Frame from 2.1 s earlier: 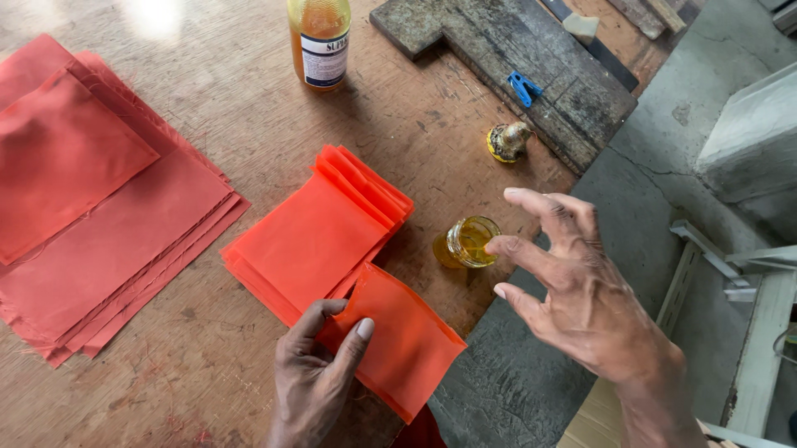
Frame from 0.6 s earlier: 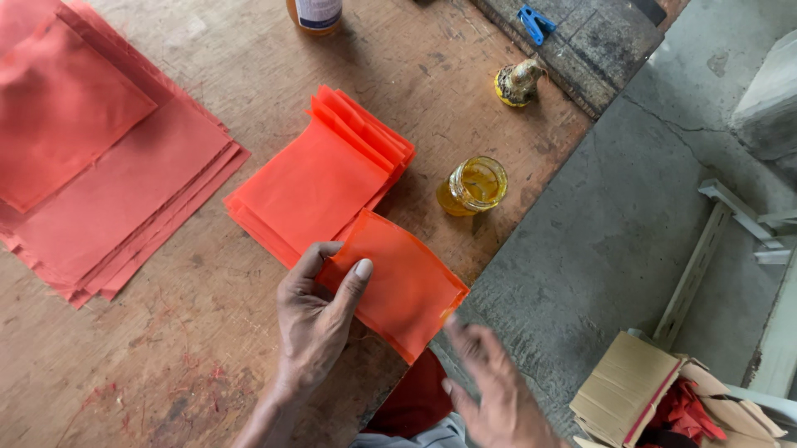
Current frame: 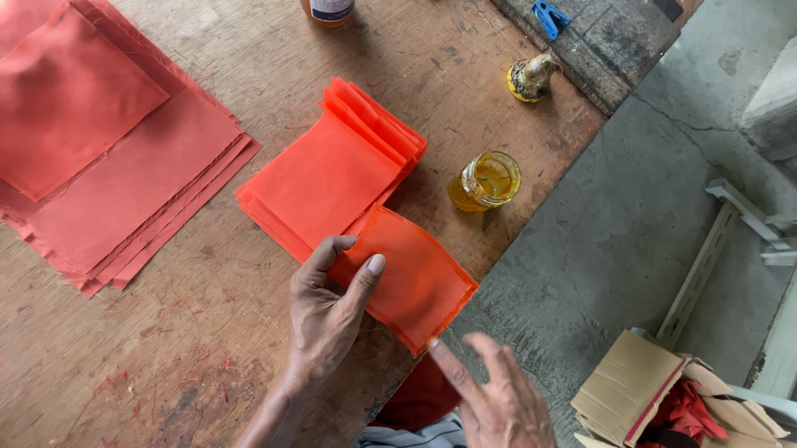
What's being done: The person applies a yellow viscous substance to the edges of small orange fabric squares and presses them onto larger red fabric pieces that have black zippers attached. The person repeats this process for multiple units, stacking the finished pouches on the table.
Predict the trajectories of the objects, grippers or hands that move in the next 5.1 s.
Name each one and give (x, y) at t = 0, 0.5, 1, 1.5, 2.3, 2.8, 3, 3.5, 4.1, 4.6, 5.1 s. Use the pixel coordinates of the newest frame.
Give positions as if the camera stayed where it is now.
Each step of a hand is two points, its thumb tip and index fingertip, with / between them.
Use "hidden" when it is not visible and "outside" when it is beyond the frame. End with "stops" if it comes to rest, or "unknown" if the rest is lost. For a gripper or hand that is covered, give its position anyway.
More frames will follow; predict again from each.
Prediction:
small orange fabric square: (408, 280) (409, 280) (412, 281) (417, 280) outside outside (338, 364) (373, 300) (364, 284) (321, 355) (355, 350)
red fabric panel with black zipper: hidden hidden hidden hidden hidden outside outside outside outside outside (159, 442)
left hand: (379, 260)/(371, 250) (378, 262)/(372, 251) (379, 262)/(375, 249) (391, 281)/(387, 259) outside outside outside outside outside outside (272, 434)/(250, 362)
right hand: (473, 398)/(429, 344) (498, 365)/(458, 314) (482, 373)/(440, 335) (504, 333)/(519, 289) (457, 313)/(349, 337) (384, 332)/(281, 298) (360, 340)/(340, 203) (383, 301)/(376, 208) (356, 225)/(359, 197) (354, 232)/(302, 305) (382, 355)/(386, 232)

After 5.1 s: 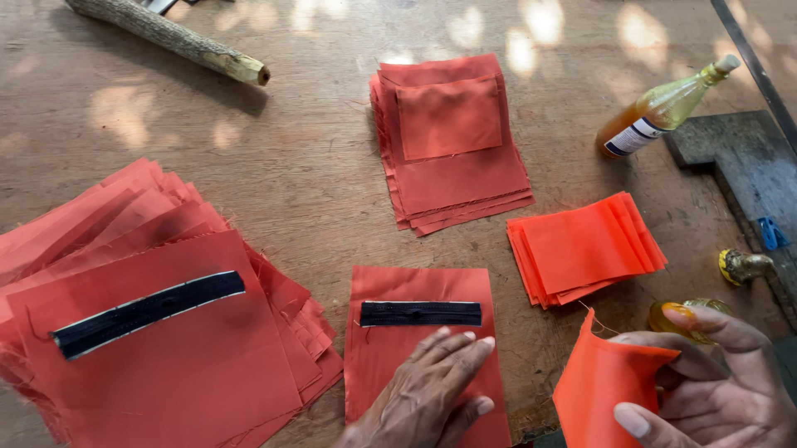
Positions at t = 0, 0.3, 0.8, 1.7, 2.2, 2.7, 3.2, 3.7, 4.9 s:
small orange fabric square: (604, 386) (597, 381) (584, 390) (582, 405) (578, 402) (576, 386) (577, 391) (571, 390) (569, 384)
left hand: (485, 407)/(483, 346) (460, 375)/(448, 320) (409, 361)/(374, 267) (383, 362)/(405, 298) (385, 362)/(392, 275) (387, 357)/(392, 266) (387, 349)/(400, 321) (394, 350)/(404, 286) (407, 339)/(411, 272)
right hand: (633, 401)/(688, 323) (627, 399)/(682, 316) (614, 411)/(656, 333) (602, 425)/(641, 350) (628, 392)/(635, 358) (644, 331)/(597, 355) (645, 344)/(607, 378) (628, 348)/(610, 341) (584, 414)/(622, 339)

